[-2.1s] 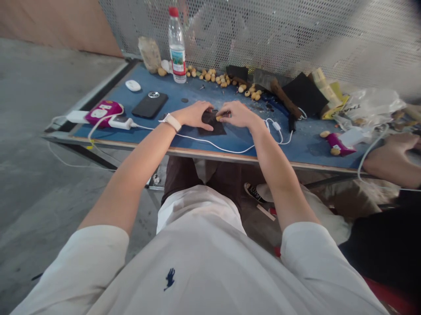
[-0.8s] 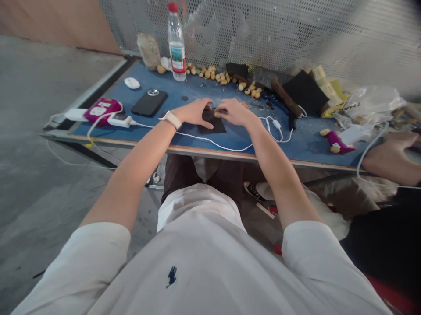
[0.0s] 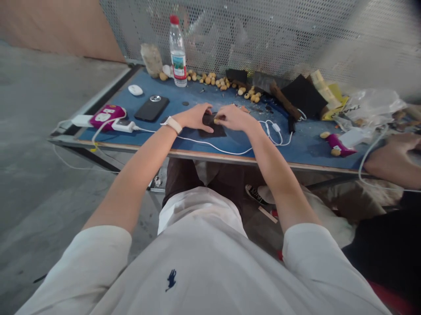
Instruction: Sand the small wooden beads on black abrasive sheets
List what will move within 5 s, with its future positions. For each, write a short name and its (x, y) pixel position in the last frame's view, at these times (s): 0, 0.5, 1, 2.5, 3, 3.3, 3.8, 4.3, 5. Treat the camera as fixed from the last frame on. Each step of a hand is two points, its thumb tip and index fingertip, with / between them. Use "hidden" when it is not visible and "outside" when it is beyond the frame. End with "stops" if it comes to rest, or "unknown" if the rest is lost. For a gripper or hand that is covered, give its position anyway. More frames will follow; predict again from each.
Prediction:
small tan wooden bead: (216, 121) (211, 122) (218, 112) (218, 115) (215, 122) (216, 121) (218, 119) (220, 116) (222, 113)
small black abrasive sheet: (212, 126) (212, 127) (216, 123) (218, 123) (218, 126) (218, 124) (219, 125) stops
left hand: (212, 133)/(215, 106) (212, 131)/(214, 108) (214, 129)/(215, 110) (217, 132)/(212, 115) stops
right hand: (212, 120)/(213, 123) (208, 121)/(208, 123) (210, 114)/(213, 114) (212, 120)/(214, 120) (213, 121)/(213, 120) (213, 122)/(214, 121) (213, 122)/(214, 121) (213, 121)/(215, 120) (214, 118)/(216, 117)

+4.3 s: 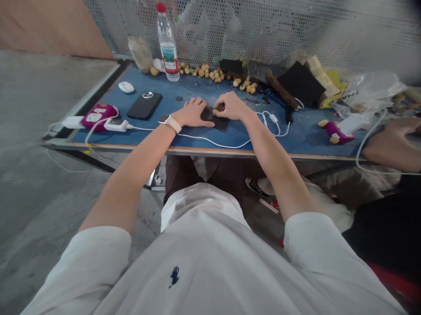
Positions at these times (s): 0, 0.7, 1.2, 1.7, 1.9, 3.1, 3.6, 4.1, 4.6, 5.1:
small tan wooden bead: (215, 111) (219, 108) (212, 116) (211, 114) (212, 118) (221, 107) (211, 111) (207, 111) (207, 109) (205, 108)
small black abrasive sheet: (215, 118) (217, 118) (214, 120) (215, 119) (214, 122) (217, 117) (207, 119) stops
right hand: (209, 116)/(211, 115) (209, 113)/(212, 112) (209, 116)/(209, 116) (209, 117)/(210, 117) (211, 116)/(211, 117) (214, 109)/(217, 110) (206, 113)/(208, 112) stops

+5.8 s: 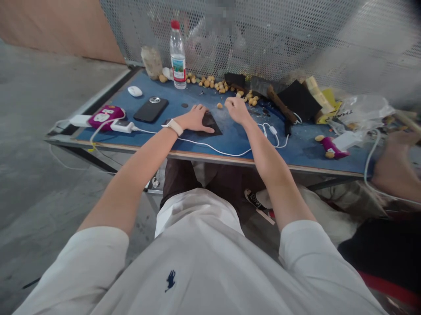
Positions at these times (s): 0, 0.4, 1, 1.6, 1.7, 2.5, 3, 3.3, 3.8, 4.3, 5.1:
small tan wooden bead: (220, 106) (220, 106) (207, 104) (214, 110) (214, 110) (214, 118) (213, 119) (212, 121) (212, 118) stops

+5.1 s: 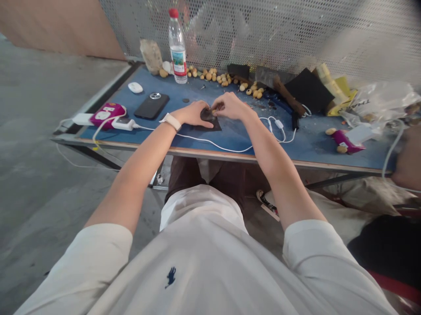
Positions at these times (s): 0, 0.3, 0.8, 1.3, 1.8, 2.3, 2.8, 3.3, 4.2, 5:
small tan wooden bead: (214, 112) (215, 114) (214, 113) (214, 110) (214, 109) (215, 111) (214, 112) (215, 114) (218, 100) (211, 102)
left hand: (213, 127)/(212, 110) (213, 127)/(211, 110) (212, 128)/(212, 109) (212, 128)/(212, 110) (213, 127)/(212, 110) (212, 127)/(212, 110) (210, 127)/(210, 112) (211, 127)/(210, 112) (213, 130)/(214, 99) (210, 104)/(207, 107)
right hand: (209, 116)/(209, 111) (210, 117)/(208, 114) (210, 117)/(209, 113) (211, 115)/(208, 111) (210, 116)/(209, 111) (212, 114)/(209, 112) (210, 116)/(210, 113) (212, 117)/(210, 114) (207, 102)/(211, 91) (205, 106)/(209, 101)

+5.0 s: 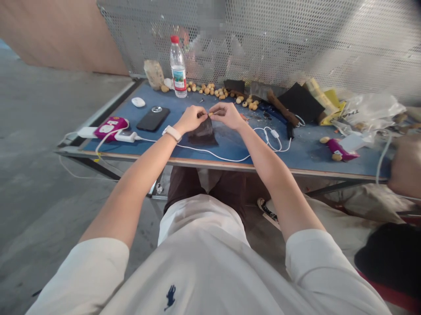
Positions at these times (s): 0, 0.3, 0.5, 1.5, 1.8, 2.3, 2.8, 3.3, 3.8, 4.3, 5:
small tan wooden bead: (210, 115) (210, 116) (210, 114) (210, 114) (210, 113) (209, 114) (216, 112) (215, 118) (215, 119) (214, 122) (214, 126)
small black abrasive sheet: (203, 132) (204, 133) (203, 133) (203, 134) (203, 134) (203, 135) (200, 126) (204, 120) (209, 124) (211, 127) (212, 128)
left hand: (209, 116)/(207, 119) (209, 118)/(206, 120) (209, 118)/(206, 120) (209, 118)/(206, 121) (208, 117)/(206, 121) (208, 117)/(206, 120) (194, 107)/(195, 110) (196, 102)/(191, 100) (208, 130)/(206, 120) (210, 137)/(208, 125) (210, 136)/(208, 124)
right hand: (205, 119)/(208, 113) (204, 120)/(208, 115) (205, 119)/(209, 114) (207, 116)/(208, 113) (206, 116)/(208, 113) (206, 116)/(208, 114) (210, 115)/(213, 111) (211, 122)/(210, 116) (212, 122)/(210, 120) (213, 125)/(210, 124) (209, 128)/(211, 125)

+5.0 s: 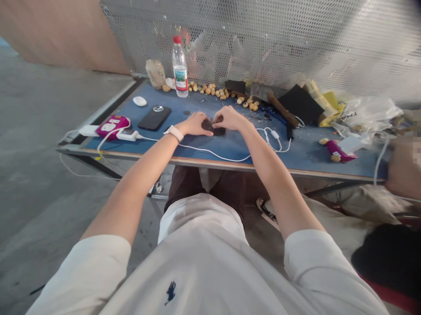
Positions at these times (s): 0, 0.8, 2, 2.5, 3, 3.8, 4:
small tan wooden bead: (214, 125) (213, 117) (214, 121) (210, 116) (213, 120) (212, 122) hidden
left hand: (211, 136)/(208, 123) (212, 135)/(210, 120) (212, 135)/(211, 121) (213, 135)/(212, 120) (213, 135)/(211, 121) (205, 131)/(210, 122) (204, 131)/(211, 121)
right hand: (209, 128)/(212, 124) (209, 120)/(209, 119) (212, 125)/(210, 126) (208, 122)/(205, 114) (207, 124)/(208, 120) (206, 123)/(209, 122) (206, 127)/(209, 125)

